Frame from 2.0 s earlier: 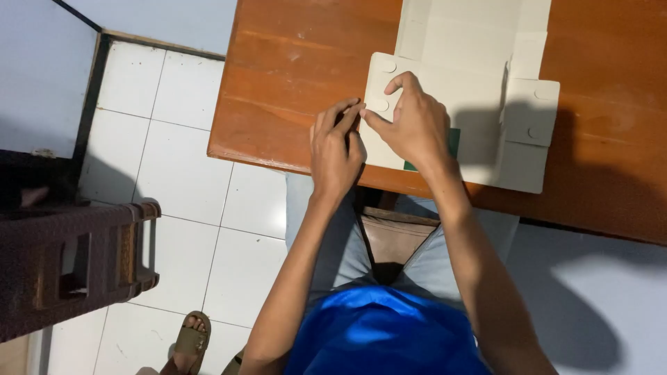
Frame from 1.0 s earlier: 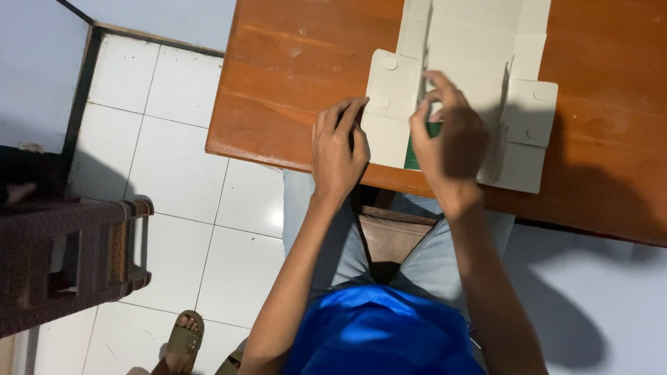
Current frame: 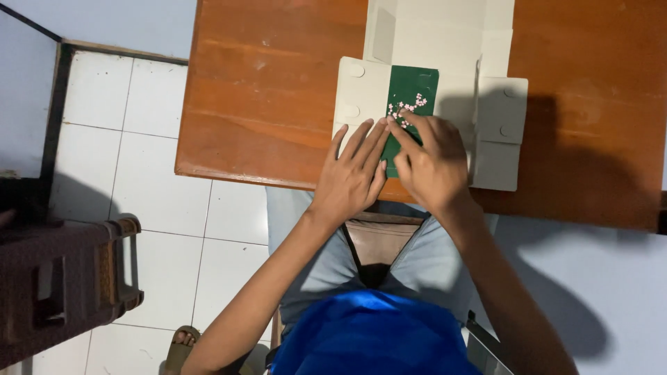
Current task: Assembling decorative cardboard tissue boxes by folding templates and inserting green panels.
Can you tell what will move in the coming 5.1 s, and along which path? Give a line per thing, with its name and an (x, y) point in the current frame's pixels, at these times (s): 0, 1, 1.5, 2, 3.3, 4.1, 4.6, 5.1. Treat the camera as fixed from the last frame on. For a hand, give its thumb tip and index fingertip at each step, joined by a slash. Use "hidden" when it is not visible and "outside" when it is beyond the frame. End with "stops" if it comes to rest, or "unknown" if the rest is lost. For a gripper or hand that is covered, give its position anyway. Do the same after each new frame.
cream and green floral cardboard box template: (435, 75) (432, 69) (437, 68) (447, 66) (443, 57) stops
left hand: (384, 161)/(390, 127) (380, 159)/(388, 131) (382, 161)/(387, 133) (384, 170)/(388, 137) (406, 77)/(416, 49) (430, 64)/(468, 67) (423, 74)/(475, 59) (389, 73)/(410, 24)
right hand: (407, 142)/(390, 124) (386, 107)/(387, 69) (377, 109)/(388, 77) (386, 132)/(394, 100) (491, 72)/(479, 53) (488, 55)/(523, 27) (487, 34)/(518, 21) (490, 30)/(514, 22)

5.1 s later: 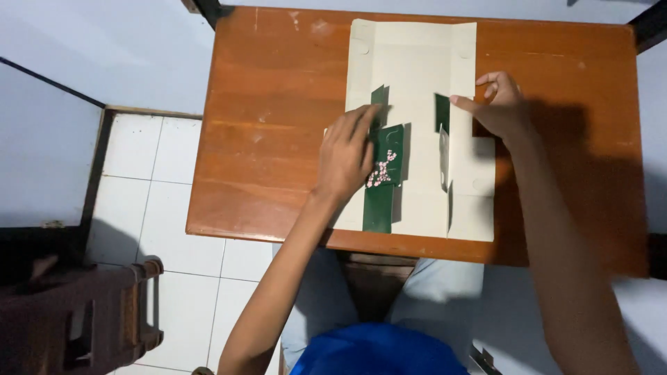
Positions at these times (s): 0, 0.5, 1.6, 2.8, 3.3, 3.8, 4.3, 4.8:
left hand: (364, 142)/(376, 106) (358, 160)/(377, 131) (359, 154)/(378, 128) (365, 152)/(385, 133) (364, 153)/(385, 133) (369, 156)/(384, 134) (436, 111)/(450, 94) (430, 112)/(444, 91)
right hand: (456, 98)/(478, 89) (371, 122)/(394, 83) (371, 100)/(381, 87) (473, 99)/(483, 96) (457, 104)/(446, 83) (460, 109)/(458, 77) (459, 92)/(467, 58) (449, 80)/(486, 26)

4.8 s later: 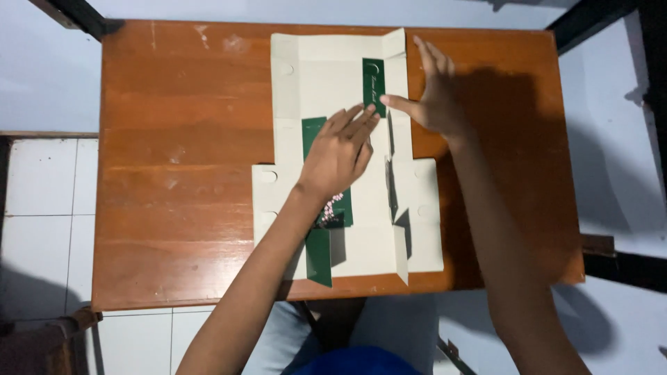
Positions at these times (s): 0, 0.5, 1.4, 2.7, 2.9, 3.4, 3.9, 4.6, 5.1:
left hand: (366, 140)/(377, 115) (367, 138)/(378, 116) (361, 140)/(375, 119) (352, 140)/(361, 152) (354, 145)/(366, 151) (348, 141)/(343, 133) (292, 138)/(303, 115) (294, 140)/(303, 124) (294, 138)/(303, 125)
right hand: (383, 100)/(415, 40) (385, 75)/(408, 29) (368, 59)/(376, 56) (298, 106)/(282, 98) (292, 94)/(306, 93) (324, 107)/(320, 94) (303, 105)/(328, 97) (302, 85)/(329, 98) (296, 71)/(321, 94)

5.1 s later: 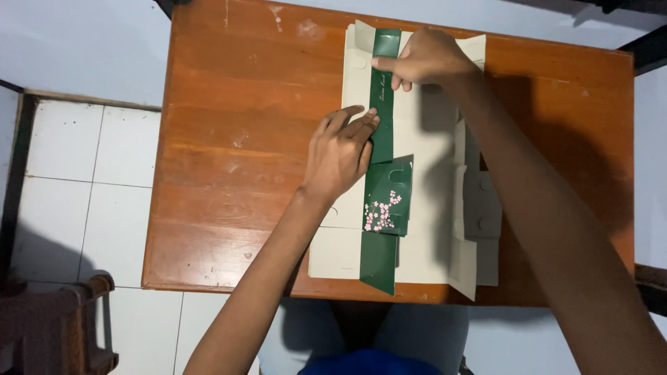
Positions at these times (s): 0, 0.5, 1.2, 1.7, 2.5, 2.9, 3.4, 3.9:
cream and green floral cardboard box template: (413, 153) (413, 153) (412, 154) (413, 153) (411, 153) (415, 155) (432, 170) (439, 180)
left hand: (364, 134)/(375, 121) (365, 134)/(376, 120) (365, 134)/(376, 120) (364, 132)/(375, 120) (362, 136)/(375, 121) (361, 141)/(376, 117) (373, 138)/(430, 128) (356, 269)/(369, 219)
right hand: (372, 64)/(394, 91) (375, 47)/(394, 89) (385, 28)/(395, 86) (478, 12)/(458, 8) (470, 32)/(459, 23) (501, 81)/(494, 54) (492, 248)/(479, 228) (486, 272)/(500, 231)

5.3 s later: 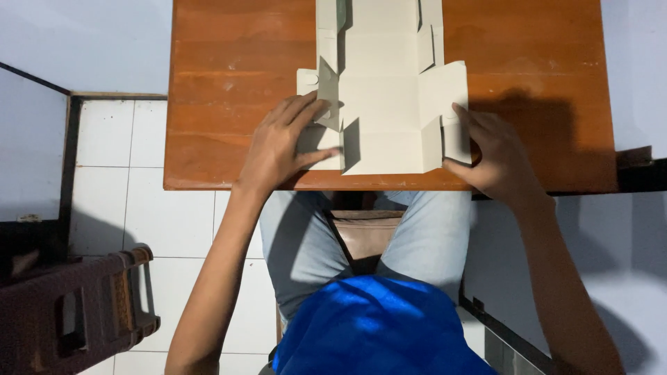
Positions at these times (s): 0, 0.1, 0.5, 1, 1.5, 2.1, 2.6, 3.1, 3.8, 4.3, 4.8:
cream and green floral cardboard box template: (380, 65) (381, 64) (381, 57) (382, 50) (391, 48) (404, 49) (403, 49) (398, 51) stops
left hand: (335, 154)/(326, 105) (337, 171)/(326, 105) (343, 126)/(330, 89) (395, 120)/(396, 88) (431, 119)/(428, 100) (429, 112)/(435, 103) (422, 114)/(432, 109) (413, 116)/(429, 109) (415, 115)/(430, 110) (421, 115)/(434, 112) (438, 104)/(437, 105)
right hand: (444, 162)/(453, 105) (438, 168)/(454, 105) (439, 141)/(454, 98) (439, 104)/(449, 77) (454, 103)/(449, 109) (455, 95)/(443, 99) (453, 100)/(444, 96) (452, 106)/(443, 100) (442, 97)/(440, 104) (448, 106)/(446, 100) (445, 105)/(445, 106)

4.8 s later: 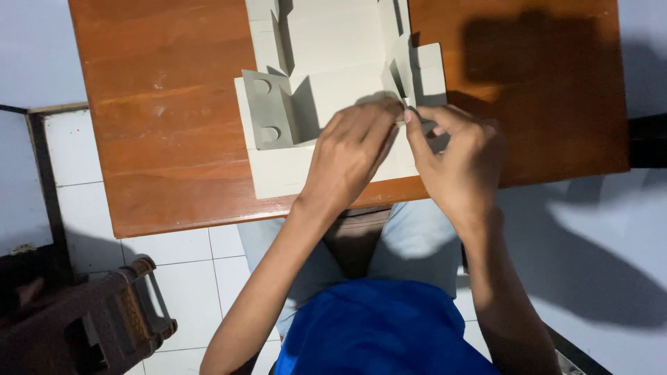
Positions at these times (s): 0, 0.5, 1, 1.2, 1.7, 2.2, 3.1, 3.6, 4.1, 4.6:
cream and green floral cardboard box template: (338, 52) (336, 51) (332, 54) (332, 51) (322, 70) (301, 74) (295, 78) (297, 78) (299, 77) (311, 66)
left hand: (400, 119)/(400, 118) (391, 104)/(398, 80) (376, 107)/(402, 63) (341, 84)/(350, 43) (244, 157)/(257, 158) (284, 144)/(292, 139) (281, 149)/(285, 152) (286, 156)/(291, 161) (294, 154)/(274, 163) (296, 146)/(293, 140)
right hand: (411, 114)/(413, 113) (402, 100)/(419, 114) (404, 110)/(428, 119) (408, 107)/(441, 127) (400, 101)/(443, 123) (302, 161)/(306, 143) (299, 154)/(308, 131) (286, 135)/(292, 132) (306, 144)/(310, 148) (318, 135)/(317, 144)

